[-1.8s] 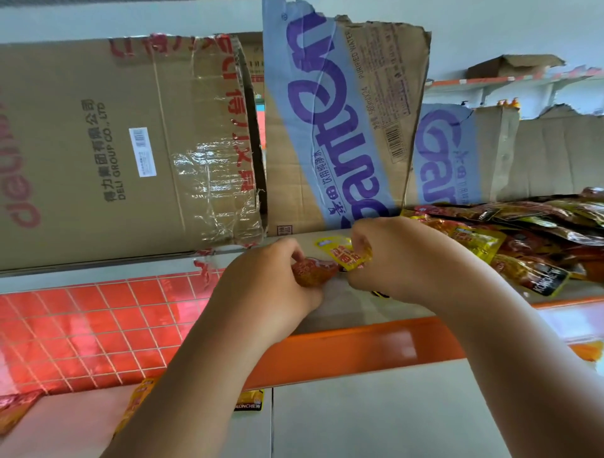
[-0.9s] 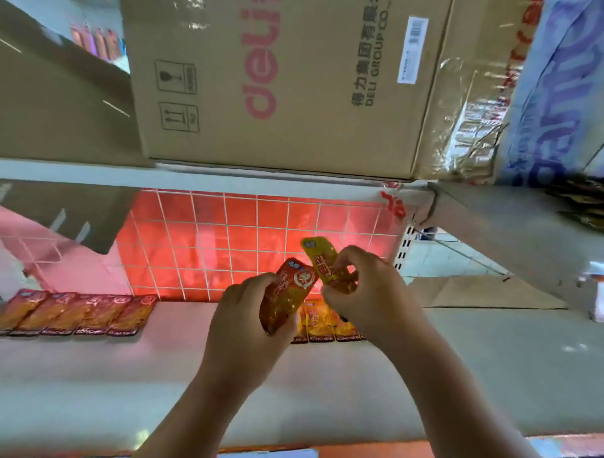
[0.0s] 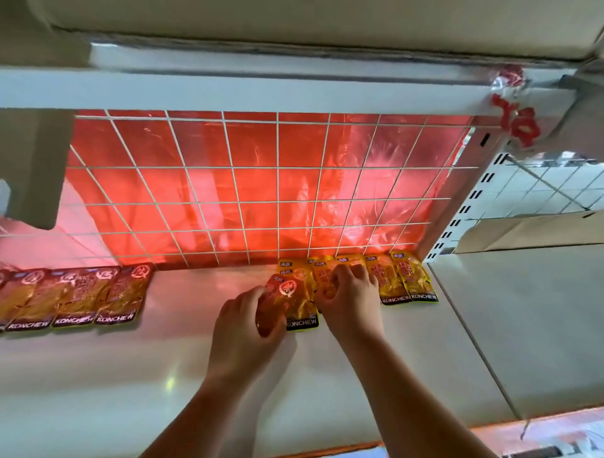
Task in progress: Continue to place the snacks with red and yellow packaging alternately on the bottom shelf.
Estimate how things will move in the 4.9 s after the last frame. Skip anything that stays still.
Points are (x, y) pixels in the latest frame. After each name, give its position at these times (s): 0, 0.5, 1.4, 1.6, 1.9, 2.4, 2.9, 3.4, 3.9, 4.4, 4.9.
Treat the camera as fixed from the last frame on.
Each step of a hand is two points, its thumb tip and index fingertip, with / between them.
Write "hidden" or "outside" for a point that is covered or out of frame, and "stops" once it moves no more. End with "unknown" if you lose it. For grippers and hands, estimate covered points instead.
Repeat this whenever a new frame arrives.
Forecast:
red snack packet: (275, 303) (277, 304) (272, 300) (260, 298) (203, 291) (174, 299) (166, 292) (164, 289) stops
left hand: (283, 319)/(267, 288) (284, 318)/(269, 290) (282, 311)/(261, 283) (275, 306)/(249, 284) (217, 297)/(189, 278) (159, 345)/(157, 317) (142, 350)/(141, 318) (145, 352)/(147, 324) (146, 350)/(146, 318) (146, 349)/(145, 313) (209, 289)/(210, 237)
right hand: (320, 291)/(333, 284) (314, 297)/(330, 288) (291, 314)/(294, 295) (277, 316)/(276, 302) (246, 331)/(243, 318) (161, 338)/(163, 294) (142, 319)/(154, 283) (146, 317)/(156, 287) (145, 322)/(154, 286) (144, 334)/(157, 293) (210, 278)/(228, 228)

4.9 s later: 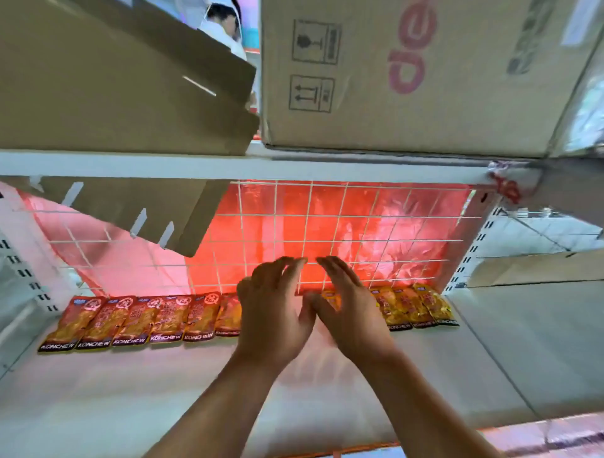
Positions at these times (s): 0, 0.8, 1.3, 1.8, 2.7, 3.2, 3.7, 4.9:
yellow snack packet: hidden hidden hidden outside outside outside outside (294, 354)
red snack packet: hidden hidden outside outside outside outside outside (322, 339)
left hand: (308, 299)/(303, 263) outside outside outside outside outside outside (319, 360)/(296, 363)
right hand: (308, 291)/(316, 256) outside outside outside outside outside outside (314, 360)/(323, 346)

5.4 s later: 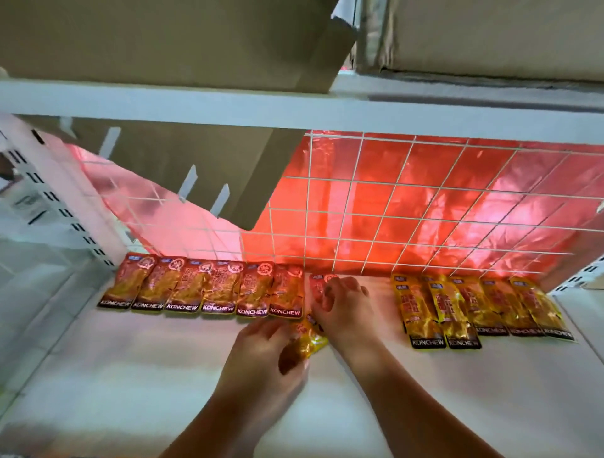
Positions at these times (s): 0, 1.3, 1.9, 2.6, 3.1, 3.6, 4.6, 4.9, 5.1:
yellow snack packet: (304, 342) (310, 348) (435, 371) (540, 327) (507, 303) (502, 303) (504, 313) (504, 313) hidden
left hand: (304, 363)/(301, 337) (305, 374)/(307, 354) (440, 374)/(426, 345) (491, 367)/(492, 358) (486, 375)/(487, 373) (486, 375)/(487, 375) (490, 367)/(482, 342) (529, 362)/(522, 341) outside
right hand: (314, 301)/(325, 290) (323, 292)/(330, 280) (431, 370)/(432, 343) (508, 353)/(521, 336) (482, 322)/(499, 316) (472, 316)/(493, 316) (484, 354)/(493, 339) (539, 352)/(548, 335) outside

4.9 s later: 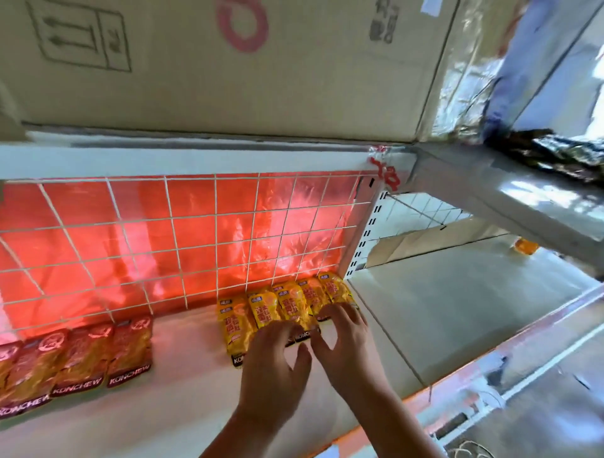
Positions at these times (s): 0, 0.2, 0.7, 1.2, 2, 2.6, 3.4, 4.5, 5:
red snack packet: hidden hidden hidden (564, 169) (596, 161) (505, 198) (512, 183) (481, 177) (237, 349)
yellow snack packet: hidden hidden hidden outside outside (546, 187) (577, 194) (525, 181) (327, 326)
left hand: (303, 345)/(302, 328) (352, 287)/(354, 275) outside (556, 166)/(553, 151) (583, 156)/(588, 154) (511, 160)/(525, 150) (546, 157)/(539, 154) (478, 205)/(497, 169) (242, 386)/(242, 338)
right hand: (311, 333)/(317, 317) (357, 285)/(364, 262) outside outside outside (589, 139)/(578, 140) (586, 171)/(588, 165) (550, 197)/(535, 177) (340, 351)/(335, 334)

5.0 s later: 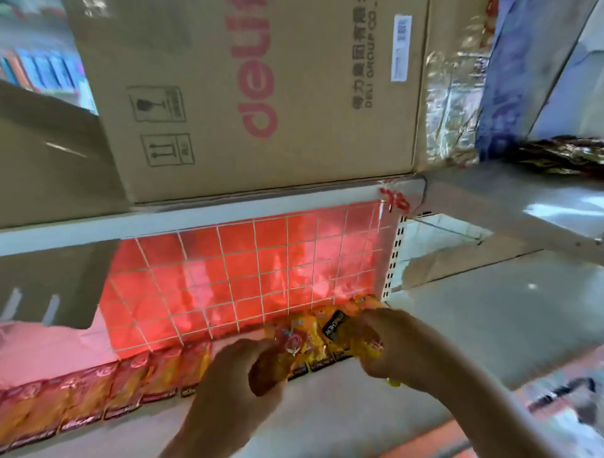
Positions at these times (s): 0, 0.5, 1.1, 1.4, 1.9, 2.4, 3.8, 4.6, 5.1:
red snack packet: (278, 359) (257, 392) (261, 392) (257, 390) (256, 392) (257, 390) (223, 359) stops
yellow snack packet: (354, 337) (303, 408) (327, 392) (368, 346) (352, 317) (353, 318) (360, 325) stops
left hand: (284, 389)/(282, 349) (267, 411)/(259, 385) (269, 413)/(259, 388) (267, 410)/(256, 386) (269, 413)/(254, 387) (270, 410)/(253, 388) (162, 437)/(158, 430) stops
right hand: (367, 359)/(361, 344) (338, 433)/(303, 410) (328, 416)/(330, 386) (369, 371)/(372, 362) (354, 328)/(357, 321) (350, 330)/(357, 320) (229, 378)/(216, 349) (226, 372)/(215, 346) (220, 437)/(226, 399)

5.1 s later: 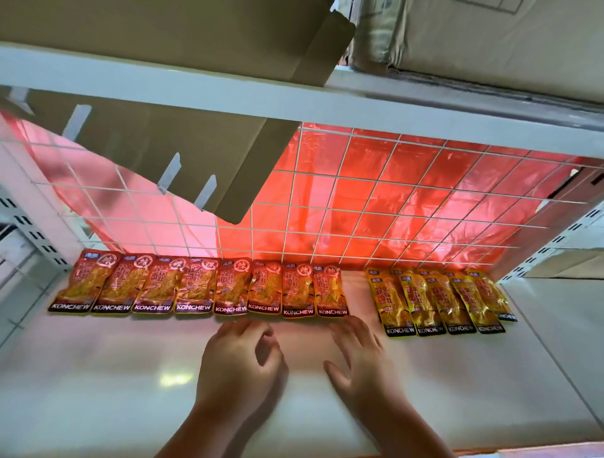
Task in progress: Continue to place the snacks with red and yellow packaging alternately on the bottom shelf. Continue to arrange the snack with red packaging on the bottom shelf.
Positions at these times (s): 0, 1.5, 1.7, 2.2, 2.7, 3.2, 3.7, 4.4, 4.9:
red snack packet: hidden hidden hidden outside outside outside outside outside (392, 324)
red and yellow snack packet: hidden outside outside outside outside outside outside outside (471, 282)
left hand: (271, 349)/(272, 341) outside outside outside outside outside outside outside (395, 364)/(397, 309)
right hand: (325, 367)/(328, 332) outside outside outside outside outside outside outside (459, 304)/(481, 300)

